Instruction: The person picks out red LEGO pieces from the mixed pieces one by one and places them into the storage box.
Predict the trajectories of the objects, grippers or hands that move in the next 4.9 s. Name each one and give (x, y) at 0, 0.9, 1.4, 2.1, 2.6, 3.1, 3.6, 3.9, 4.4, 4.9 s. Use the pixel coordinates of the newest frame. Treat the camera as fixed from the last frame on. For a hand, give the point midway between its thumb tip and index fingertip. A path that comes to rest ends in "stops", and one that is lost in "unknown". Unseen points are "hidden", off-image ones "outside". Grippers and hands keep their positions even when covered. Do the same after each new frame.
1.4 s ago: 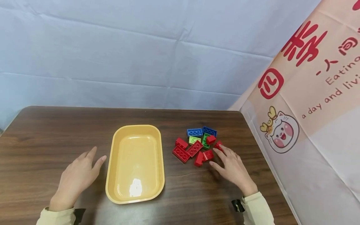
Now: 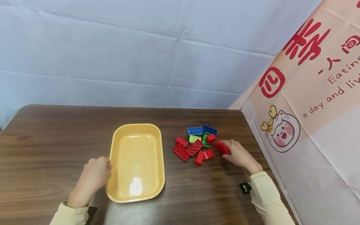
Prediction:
long red LEGO brick: (223, 148) (221, 147) (221, 148) (223, 147) (226, 141) (227, 139) (224, 138) (218, 134) (199, 133) (179, 135)
right hand: (225, 149) (223, 148) (223, 149) (226, 147) (227, 142) (228, 140) (225, 139) (219, 136) (201, 135) (182, 136)

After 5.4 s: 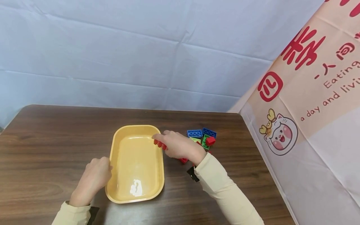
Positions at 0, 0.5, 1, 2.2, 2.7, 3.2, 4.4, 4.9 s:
long red LEGO brick: (160, 144) (154, 154) (137, 157) stops
right hand: (164, 147) (158, 153) (160, 151) (190, 143) (205, 143) (210, 150) (208, 158) (208, 159)

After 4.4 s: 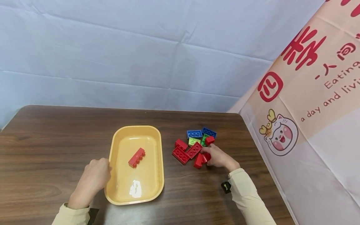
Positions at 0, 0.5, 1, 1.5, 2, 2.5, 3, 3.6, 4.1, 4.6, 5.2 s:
square red LEGO brick: (206, 157) (206, 157) (207, 158) (210, 152) (215, 145) (219, 142) (220, 142) (209, 142) (197, 142) (179, 142) (158, 148)
right hand: (208, 159) (208, 159) (210, 159) (213, 154) (217, 146) (221, 145) (222, 144) (212, 145) (200, 143) (184, 144) (164, 151)

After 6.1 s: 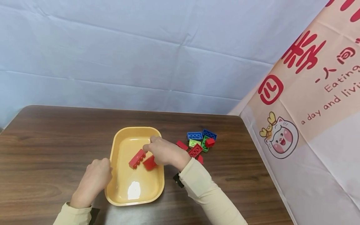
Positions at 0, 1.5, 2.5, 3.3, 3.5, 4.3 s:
right hand: (154, 158) (179, 150) (183, 155) (181, 157) stops

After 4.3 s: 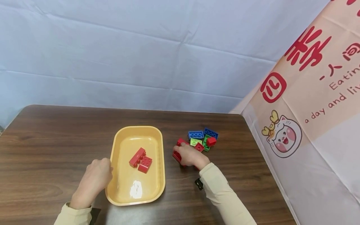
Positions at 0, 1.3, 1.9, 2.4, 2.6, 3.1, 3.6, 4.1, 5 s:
long red LEGO brick: (178, 156) (183, 150) (195, 141) (200, 137) (201, 137) (200, 135) (195, 132) (186, 133) (162, 141)
right hand: (182, 158) (188, 152) (198, 144) (203, 139) (204, 139) (204, 137) (198, 134) (190, 134) (165, 144)

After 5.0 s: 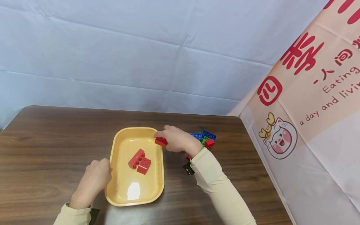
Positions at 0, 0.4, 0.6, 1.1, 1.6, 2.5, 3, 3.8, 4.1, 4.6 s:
long red LEGO brick: (161, 141) (153, 147) (152, 148) (153, 160) stops
right hand: (165, 145) (157, 149) (157, 150) (158, 150) (160, 148) (182, 143) (192, 145) (195, 151) (194, 153) (193, 156)

